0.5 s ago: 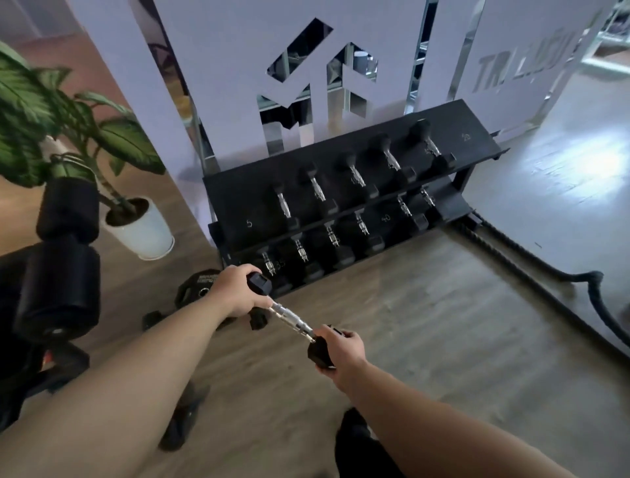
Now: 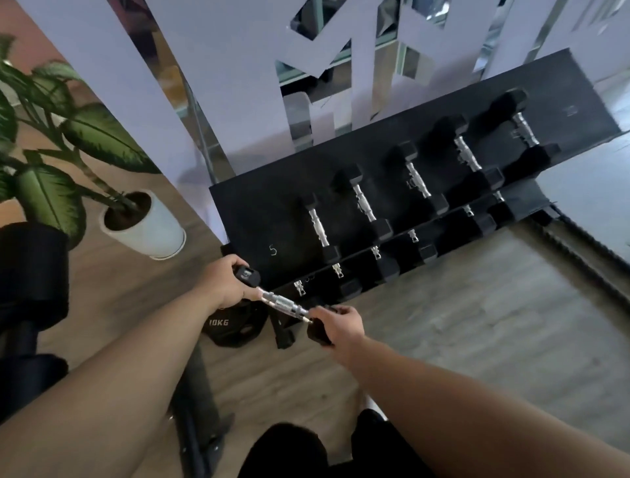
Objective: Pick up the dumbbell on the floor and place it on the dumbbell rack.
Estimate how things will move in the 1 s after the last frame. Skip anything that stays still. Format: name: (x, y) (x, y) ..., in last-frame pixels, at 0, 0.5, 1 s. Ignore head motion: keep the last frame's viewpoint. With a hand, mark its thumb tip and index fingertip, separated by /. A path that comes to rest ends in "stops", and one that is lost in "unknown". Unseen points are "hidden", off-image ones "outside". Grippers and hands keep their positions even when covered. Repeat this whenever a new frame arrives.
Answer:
small black hex dumbbell with chrome handle: (283, 305) (261, 246) (269, 244)
left hand: (263, 299)/(250, 272) (249, 228)/(251, 206) (256, 225)/(260, 212)
right hand: (309, 310)/(327, 308) (272, 257)/(293, 267) (279, 262)/(295, 264)

